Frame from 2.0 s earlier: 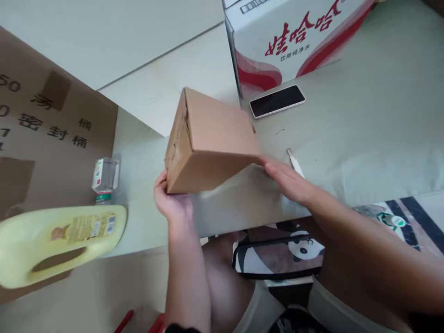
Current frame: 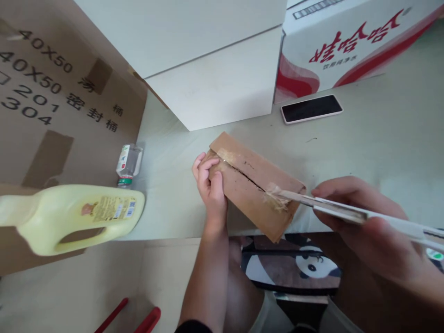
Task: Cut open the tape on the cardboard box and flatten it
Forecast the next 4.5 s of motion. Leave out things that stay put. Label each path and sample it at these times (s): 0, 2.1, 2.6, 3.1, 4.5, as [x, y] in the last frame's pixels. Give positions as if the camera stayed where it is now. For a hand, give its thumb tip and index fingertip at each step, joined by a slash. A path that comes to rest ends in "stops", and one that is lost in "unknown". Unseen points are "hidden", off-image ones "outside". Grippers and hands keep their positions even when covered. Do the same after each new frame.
small brown cardboard box: [253, 185] [230, 194] [264, 183] [246, 172] [260, 151]
white utility knife: [354, 215] [292, 163] [292, 163] [292, 163] hidden
right hand: [351, 214]/[318, 206] [286, 191]/[273, 192] [317, 203]/[295, 162] [287, 189]/[282, 162] [283, 183]/[294, 150]

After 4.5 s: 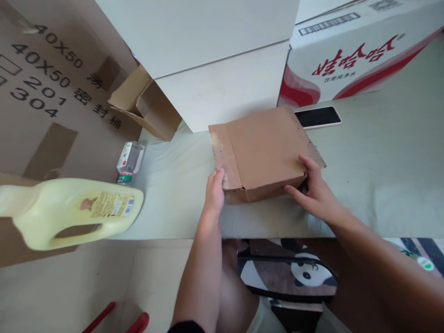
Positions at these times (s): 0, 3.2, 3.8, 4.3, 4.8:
small brown cardboard box: [264, 154] [269, 171] [270, 159] [273, 150] [271, 153]
left hand: [221, 168]/[227, 170] [184, 164]/[199, 157] [202, 164]/[203, 159] [200, 164]/[205, 158] [197, 164]/[205, 160]
right hand: [284, 187]/[296, 155] [327, 162]/[326, 159] [321, 168]/[317, 165] [316, 179]/[310, 178] [316, 177]/[307, 178]

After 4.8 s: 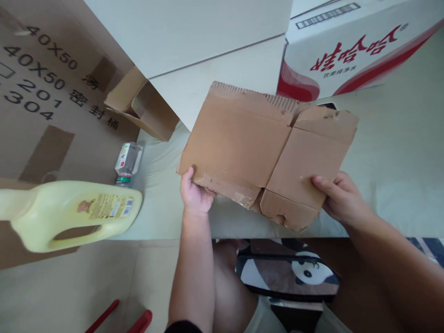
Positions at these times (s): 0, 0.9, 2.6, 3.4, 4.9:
small brown cardboard box: [267, 153] [264, 157] [260, 163] [389, 84] outside

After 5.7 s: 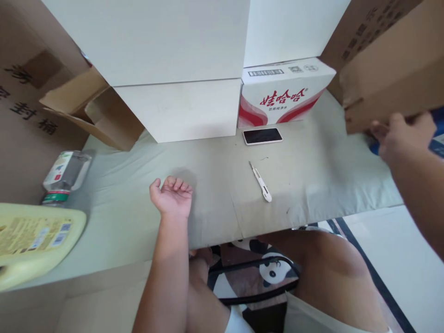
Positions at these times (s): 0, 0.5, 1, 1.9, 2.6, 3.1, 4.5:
small brown cardboard box: [97, 113] [97, 113] [109, 110] [225, 187] [229, 190] [211, 186] [241, 186]
left hand: [158, 177]/[167, 188] [140, 190]/[149, 206] [118, 195]/[121, 219] [109, 200]/[151, 183] [190, 169]/[199, 164] [157, 177]/[168, 170] [190, 172]/[197, 171]

